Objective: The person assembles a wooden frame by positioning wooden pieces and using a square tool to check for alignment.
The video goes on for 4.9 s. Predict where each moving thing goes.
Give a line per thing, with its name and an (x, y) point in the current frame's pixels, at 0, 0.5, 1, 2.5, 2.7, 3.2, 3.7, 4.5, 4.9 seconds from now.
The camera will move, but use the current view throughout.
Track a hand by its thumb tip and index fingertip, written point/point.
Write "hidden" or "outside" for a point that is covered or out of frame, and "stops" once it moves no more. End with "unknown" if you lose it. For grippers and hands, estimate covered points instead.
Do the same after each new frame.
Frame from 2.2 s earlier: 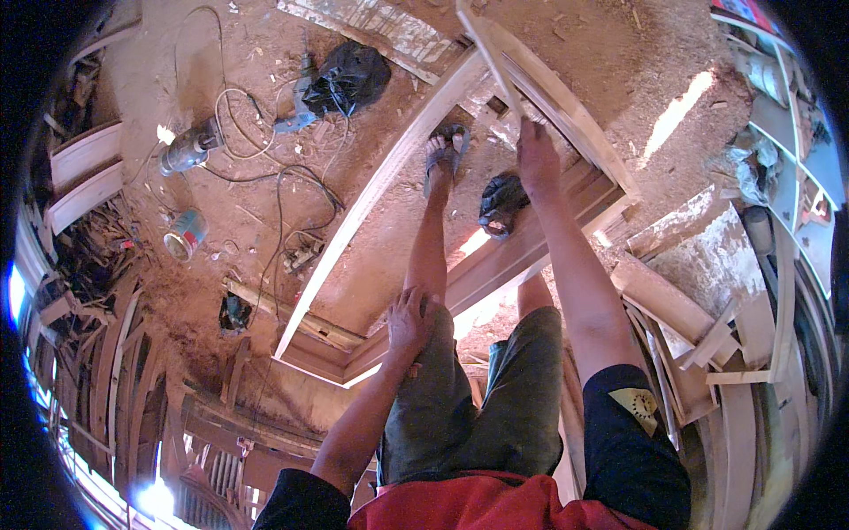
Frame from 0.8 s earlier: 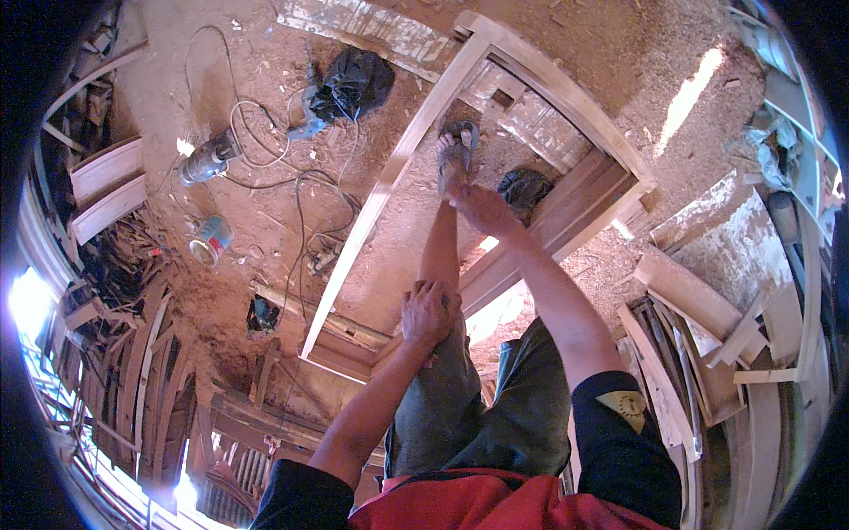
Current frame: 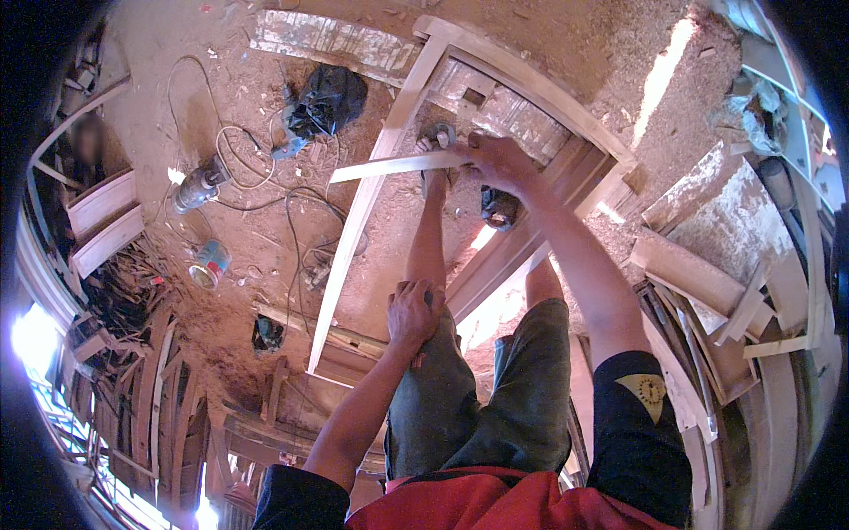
pale flat wooden strip: (405, 164) (444, 109) (449, 119) (447, 109) (447, 109) hidden hidden hidden hidden
left hand: (439, 292)/(427, 286) (438, 291)/(426, 284) (441, 287)/(429, 283) (379, 368)/(375, 355) (358, 379)/(358, 371) (307, 425)/(312, 414) (406, 424)/(413, 416) (490, 400)/(501, 388) (405, 436)/(411, 426)
right hand: (467, 173)/(455, 147) (524, 98)/(507, 82) (518, 99)/(501, 78) (625, 348)/(635, 335) (569, 370)/(581, 353) (499, 344)/(503, 350) (284, 336)/(279, 318) (277, 325)/(277, 312) (267, 378)/(264, 367)

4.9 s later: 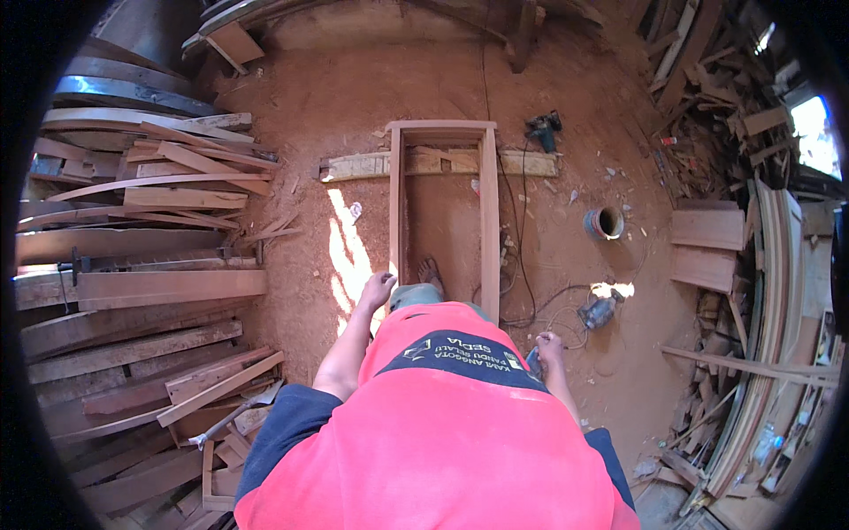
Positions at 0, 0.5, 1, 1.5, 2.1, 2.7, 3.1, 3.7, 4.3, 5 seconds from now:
try square with green handle: hidden hidden outside outside outside outside outside (343, 14) (258, 105) (241, 93)
claw hammer with black grip: hidden hidden outside outside outside outside outside outside outside (352, 35)
left hand: (394, 279)/(390, 278) (356, 240)/(352, 244) (331, 170)/(333, 174) (320, 127)/(321, 142) (274, 42)/(272, 50) (271, 64)/(270, 70) (282, 8)/(281, 12) outside outside (342, 32)/(345, 31)
right hand: (538, 337)/(539, 335) (506, 247)/(509, 247) (488, 107)/(489, 108) (428, 82)/(432, 83) (380, 7)/(384, 10) outside outside (329, 18)/(336, 18) (261, 92)/(259, 94) (230, 88)/(245, 85)

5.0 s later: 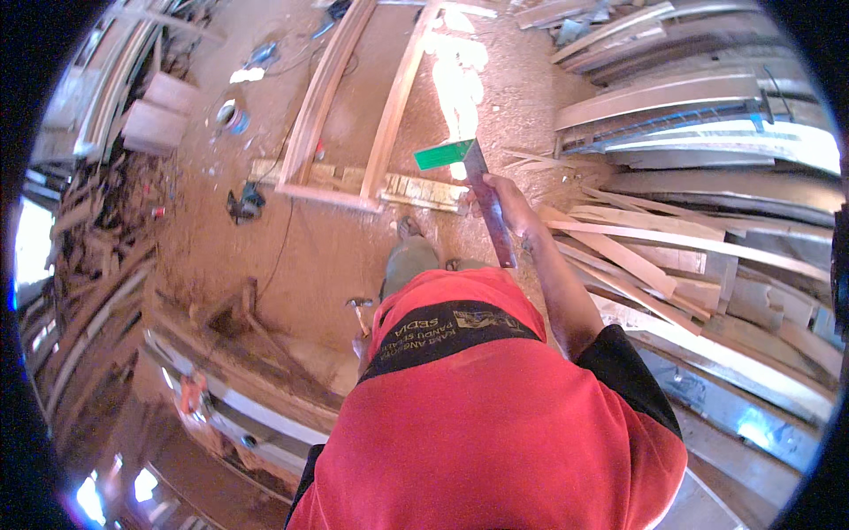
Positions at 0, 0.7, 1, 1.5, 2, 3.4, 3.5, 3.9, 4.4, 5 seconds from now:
try square with green handle: (478, 175) (463, 57) outside outside outside (339, 99) (340, 103) (384, 106) (421, 107) (402, 116)
claw hammer with black grip: (361, 318) (301, 212) (311, 207) (315, 151) (307, 97) (383, 13) (396, 27) (422, 67) (420, 55) (389, 49)
thin brown wooden strip: hidden hidden hidden hidden hidden (377, 73) (379, 84) (413, 99) (430, 99) (407, 107)
left hand: (373, 330)/(371, 334) (312, 220)/(310, 226) (320, 220)/(317, 226) (318, 156)/(317, 162) (307, 105)/(301, 114) (371, 14)/(372, 12) (386, 26)/(387, 23) (411, 62)/(419, 62) (413, 58)/(417, 56) (388, 54)/(389, 53)
right hand: (489, 174)/(470, 185) (503, 34)/(447, 45) outside outside outside (345, 73)/(351, 77) (348, 81)/(353, 84) (388, 94)/(392, 96) (415, 95)/(410, 98) (393, 108)/(394, 114)

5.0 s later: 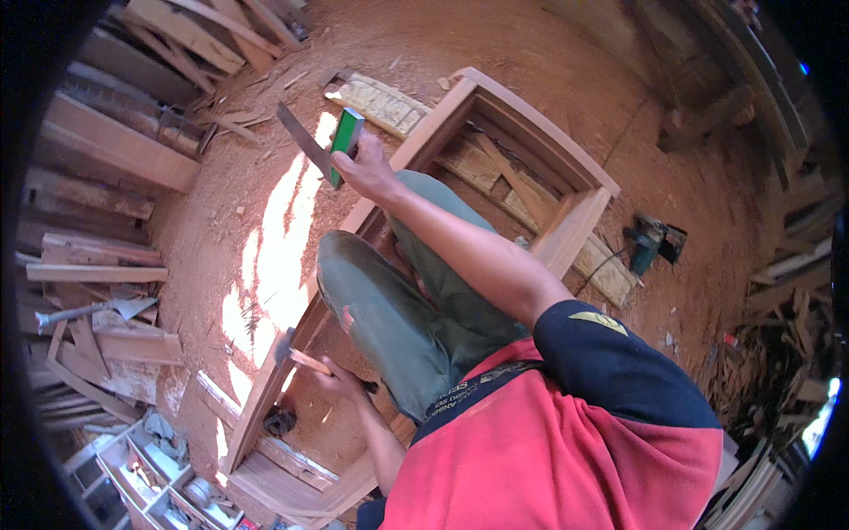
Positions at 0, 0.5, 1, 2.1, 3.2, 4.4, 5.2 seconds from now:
try square with green handle: (332, 150) (527, 161) (618, 237) (536, 155) (546, 175) stops
thin brown wooden strip: (301, 135) (499, 110) hidden hidden (598, 139) stops
left hand: (325, 357)/(327, 364) (390, 368)/(392, 379) (306, 337)/(311, 337) (562, 189)/(556, 188) (570, 200)/(563, 204) stops
right hand: (332, 152)/(338, 146) (538, 170)/(537, 155) (603, 215)/(614, 202) (613, 163)/(610, 170) (611, 161)/(606, 172) stops

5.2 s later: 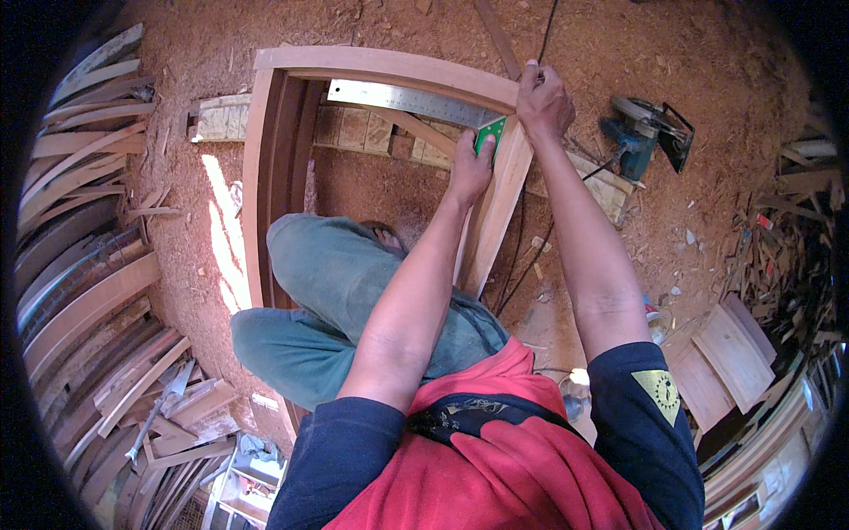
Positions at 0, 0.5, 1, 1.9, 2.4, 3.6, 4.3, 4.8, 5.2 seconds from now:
try square with green handle: (440, 109) (439, 108) (440, 117) (357, 114) (353, 101) (359, 91) stops
left hand: (492, 136)/(485, 142) (493, 137)/(483, 137) (487, 144)/(475, 145) (304, 129)/(302, 132) (294, 120)/(297, 116) (299, 109)/(300, 106) stops

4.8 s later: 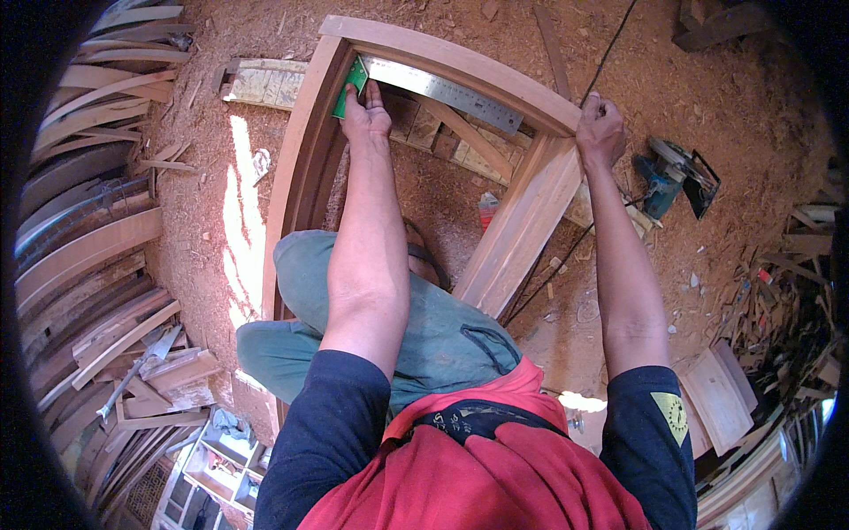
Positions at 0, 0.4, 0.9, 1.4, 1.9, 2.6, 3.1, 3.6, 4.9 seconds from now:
try square with green handle: (413, 82) (411, 82) (409, 81) (413, 48) (540, 174) (493, 109) (509, 114) stops
thin brown wooden strip: (553, 53) (552, 52) (550, 50) (559, 57) (559, 58) (564, 60) stops
left hand: (347, 86)/(349, 84) (344, 87)/(348, 83) (343, 87)/(347, 83) (334, 55)/(366, 36) (559, 205)/(536, 161) (541, 161)/(528, 149) (546, 165)/(538, 156) stops

